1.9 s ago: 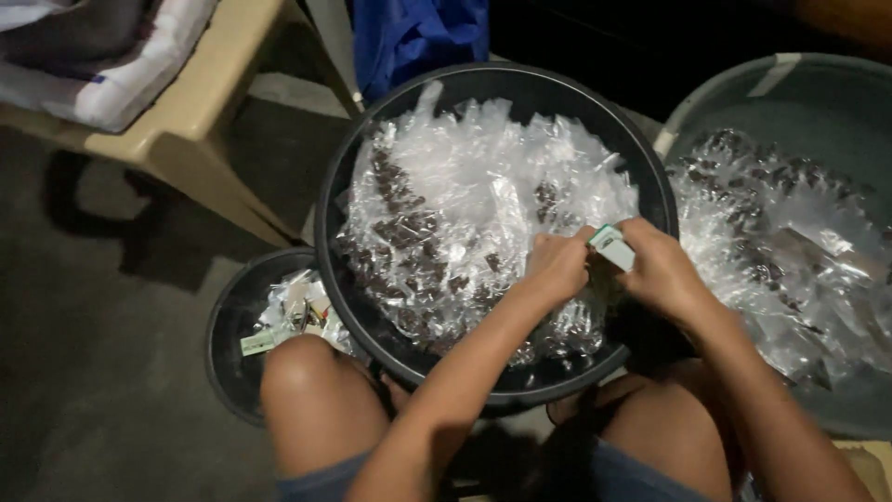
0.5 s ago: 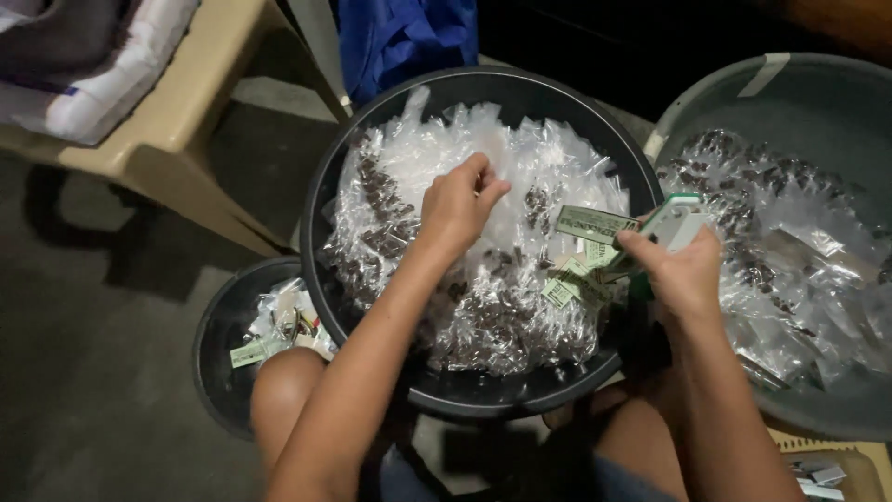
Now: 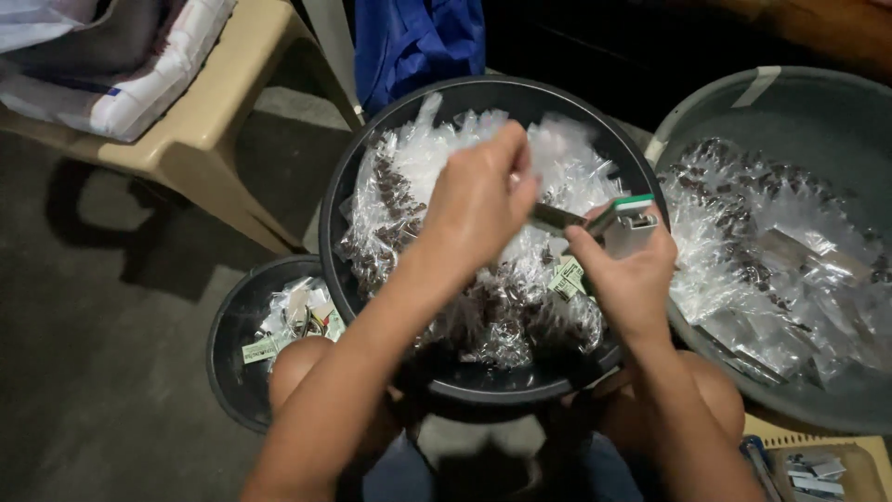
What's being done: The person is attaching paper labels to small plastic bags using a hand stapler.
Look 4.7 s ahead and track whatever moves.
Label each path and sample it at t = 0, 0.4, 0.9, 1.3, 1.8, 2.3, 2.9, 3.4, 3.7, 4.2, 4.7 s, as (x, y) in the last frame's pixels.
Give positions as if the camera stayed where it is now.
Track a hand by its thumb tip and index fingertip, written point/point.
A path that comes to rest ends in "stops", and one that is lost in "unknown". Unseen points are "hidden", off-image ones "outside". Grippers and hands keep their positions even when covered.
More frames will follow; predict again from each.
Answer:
green and white hand stapler: (624, 226) (659, 233) (652, 231) (623, 223) (618, 251) (716, 241) (680, 239) (683, 235) (617, 227) (689, 219) (666, 237)
pale green printed label card: (557, 219) (554, 223) (552, 227) (562, 260) (538, 278) (639, 225) (604, 228) (608, 230) (560, 225) (575, 219) (570, 240)
small clear bag of dark bits: (546, 156) (571, 226) (541, 298) (559, 304) (541, 317) (599, 257) (582, 264) (592, 265) hidden hidden hidden
small clear bag of dark bits: hidden hidden hidden hidden hidden hidden hidden (496, 238) (547, 146) (566, 211) (541, 299)
left hand: (532, 190)/(523, 178) (573, 236)/(564, 180) (551, 242)/(556, 231) (559, 273)/(557, 258) (542, 296)/(527, 278) (519, 216)/(514, 219) (533, 214)/(507, 206) (515, 202)/(508, 196) (547, 209)/(524, 193) (588, 245)/(560, 170) (549, 258)/(565, 240)
right hand: (564, 233)/(596, 216) (595, 236)/(622, 219) (649, 211)/(643, 190) (634, 194)/(629, 198) (572, 274)/(584, 254) (668, 230)/(689, 228) (625, 234)/(649, 230) (628, 239)/(654, 227) (578, 232)/(599, 221) (612, 226)/(647, 207) (593, 245)/(622, 231)

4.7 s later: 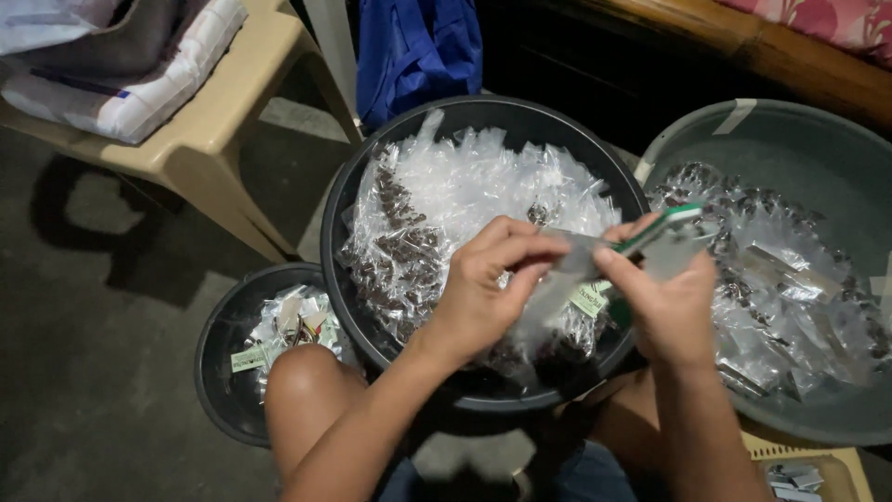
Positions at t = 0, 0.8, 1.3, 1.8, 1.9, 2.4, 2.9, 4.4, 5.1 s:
green and white hand stapler: (661, 248) (622, 242) (695, 256) (690, 257) (683, 256) (603, 241) (660, 234) (598, 217) (614, 225)
pale green printed label card: (571, 248) (559, 274) (628, 241) (623, 240) (614, 238) (549, 237) (568, 234) (531, 263) (526, 265)
small clear bag of dark bits: (544, 304) (540, 315) (590, 264) (591, 266) (583, 266) hidden hidden hidden hidden
small clear bag of dark bits: hidden hidden hidden hidden hidden (537, 192) (558, 285) (530, 312) (528, 317)
left hand: (553, 264)/(569, 247) (532, 296)/(529, 282) (503, 188)/(506, 197) (490, 200)/(477, 202) (496, 208)/(480, 203) (532, 217)/(536, 184) (559, 237)/(578, 236) (545, 273)/(536, 261) (534, 276)/(528, 263)
right hand: (593, 254)/(619, 242) (579, 252)/(604, 241) (649, 256)/(678, 253) (643, 254)/(675, 253) (636, 254)/(660, 250) (546, 248)/(577, 229) (582, 239)/(614, 220) (562, 192)/(577, 220) (612, 193)/(608, 212)

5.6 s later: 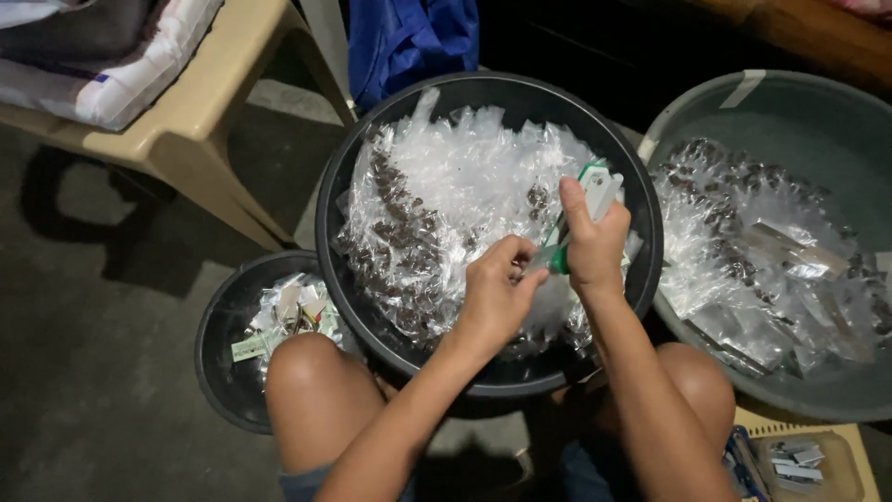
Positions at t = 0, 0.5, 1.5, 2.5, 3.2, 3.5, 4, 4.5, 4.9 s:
green and white hand stapler: (588, 206) (641, 221) (588, 258) (606, 250) (691, 248) (712, 247) (727, 241) (645, 220) (655, 232)
pale green printed label card: (537, 261) (519, 242) (525, 234) (557, 266) (663, 256) (689, 253) hidden hidden hidden
pale green printed label card: hidden hidden hidden hidden (570, 273) (570, 273) (579, 264) (586, 229) (596, 232)
small clear bag of dark bits: (544, 307) (519, 287) (522, 285) (531, 347) (654, 301) (684, 289) hidden hidden hidden
left hand: (555, 279)/(543, 262) (504, 252)/(503, 242) (509, 259)/(499, 236) (562, 293)/(573, 262) (531, 289)/(535, 276) (520, 272)/(527, 265) (561, 277)/(567, 281) (488, 203)/(481, 232) (452, 238)/(454, 262)
right hand: (563, 184)/(570, 212) (677, 176)/(621, 201) (559, 259)/(576, 250) (577, 277)/(592, 248) (889, 133)/(877, 129) (706, 259)/(725, 247) (697, 247)/(714, 233) (600, 240)/(631, 222) (611, 238)/(637, 233)

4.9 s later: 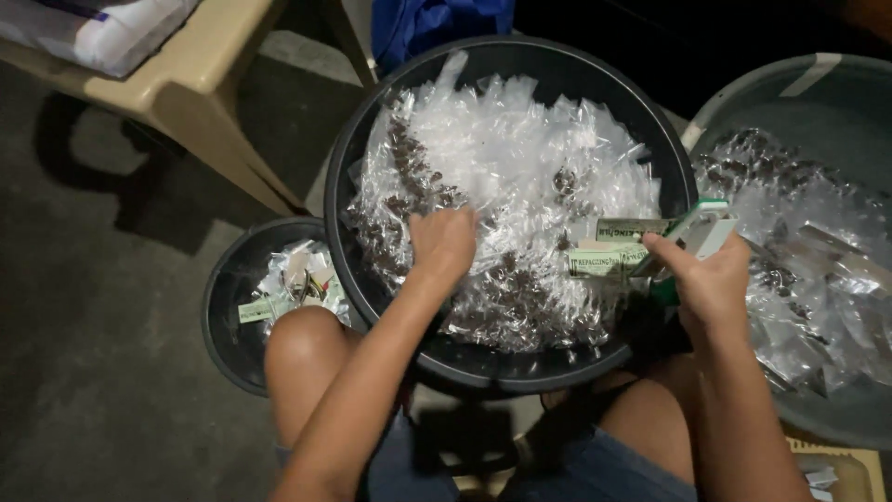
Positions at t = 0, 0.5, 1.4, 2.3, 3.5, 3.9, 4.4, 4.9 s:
green and white hand stapler: (697, 234) (638, 232) (665, 233) (625, 185) (811, 211) (816, 228) (681, 241) (736, 217)
pale green printed label card: (631, 229) (568, 218) (585, 229) (559, 247) (713, 173) (727, 183) (597, 227) (608, 206)
small clear bag of dark bits: hidden (521, 209) (544, 298) (553, 297) (639, 224) (669, 208) (576, 261) hidden
small clear bag of dark bits: hidden hidden hidden hidden hidden hidden (538, 165) (584, 225)
left hand: (471, 220)/(471, 246) (539, 185)/(524, 189) (567, 248)/(585, 225) (570, 263)/(561, 242) (576, 180)/(579, 176) (537, 219)/(518, 224) (539, 184)/(522, 164) (613, 233)/(564, 150)
right hand: (647, 236)/(676, 233) (574, 237)/(611, 228) (612, 223)/(633, 193) (603, 151)/(603, 196) (750, 190)/(774, 188) (759, 205)/(829, 222) (626, 240)/(648, 229) (652, 216)/(702, 194)

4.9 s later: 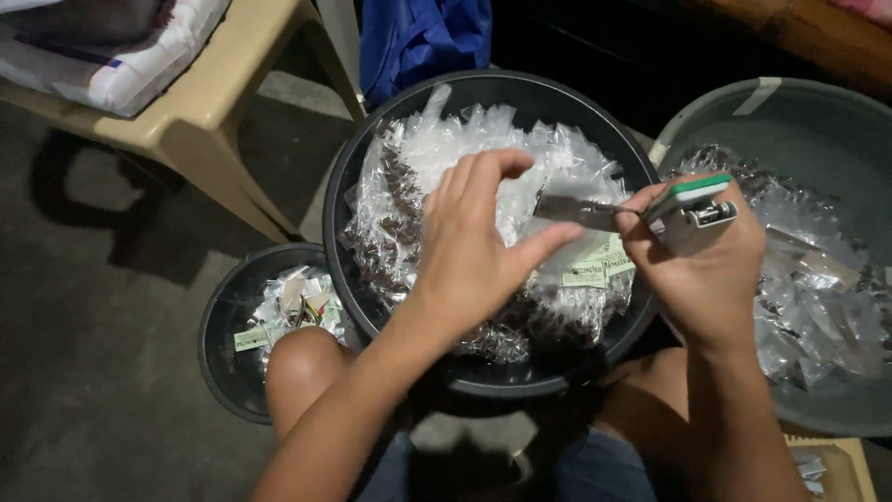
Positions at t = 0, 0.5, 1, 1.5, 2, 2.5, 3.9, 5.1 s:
green and white hand stapler: (687, 215) (680, 217) (614, 189) (633, 185) (625, 234) (689, 234) (689, 213) (631, 171)
pale green printed label card: (577, 211) (574, 230) (556, 242) (574, 215) (551, 244) (609, 231) (563, 197) (560, 233)
small clear bag of dark bits: (557, 230) (543, 291) (547, 289) (561, 273) (540, 288) (579, 259) hidden hidden
small clear bag of dark bits: hidden hidden hidden hidden hidden hidden (570, 218) (546, 292)
left hand: (582, 234)/(535, 164) (531, 246)/(554, 232) (557, 256)/(550, 241) (553, 233)/(568, 220) (535, 250)/(549, 230) (486, 154)/(478, 149) (593, 213)/(595, 146) (568, 246)/(564, 227)
right hand: (617, 219)/(657, 197) (609, 231)/(629, 219) (598, 164)/(598, 202) (653, 150)/(616, 172) (582, 251)/(585, 236) (639, 234)/(664, 224) (605, 211)/(644, 198) (613, 143)/(608, 184)

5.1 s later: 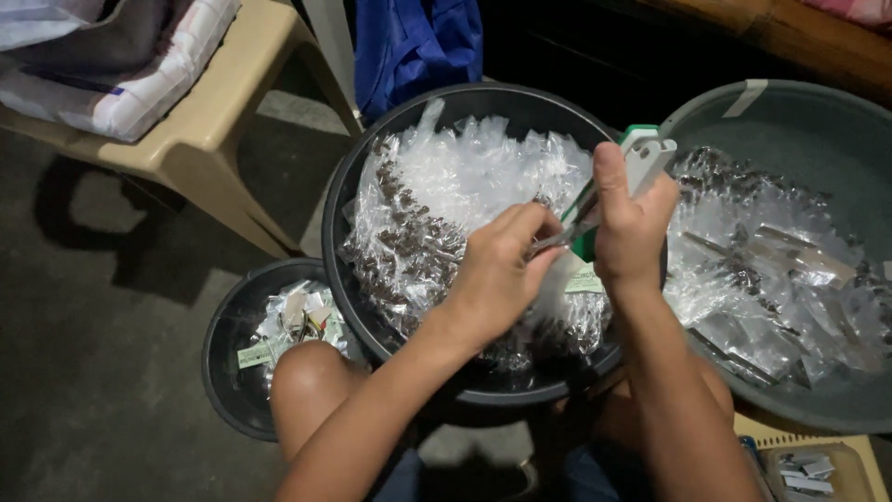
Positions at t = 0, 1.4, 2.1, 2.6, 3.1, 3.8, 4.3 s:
green and white hand stapler: (624, 179) (628, 247) (602, 265) (608, 256) (627, 261) (851, 135) (739, 252)
pale green printed label card: (557, 241) (559, 222) (533, 262) (547, 260) (566, 275) (787, 140) (714, 257)
small clear bag of dark bits: (546, 300) (541, 261) (517, 154) (530, 299) (555, 323) (706, 212) (700, 286)
left hand: (565, 254)/(561, 235) (575, 291)/(515, 207) (517, 246)/(483, 134) (535, 269)/(543, 229) (552, 298)/(571, 231) (558, 333)/(565, 318) (553, 279)/(559, 279)
right hand: (605, 152)/(602, 192) (573, 250)/(597, 242) (558, 274)/(575, 264) (567, 283)/(590, 273) (590, 282)/(611, 268) (816, 158)/(836, 126) (750, 274)/(756, 261)

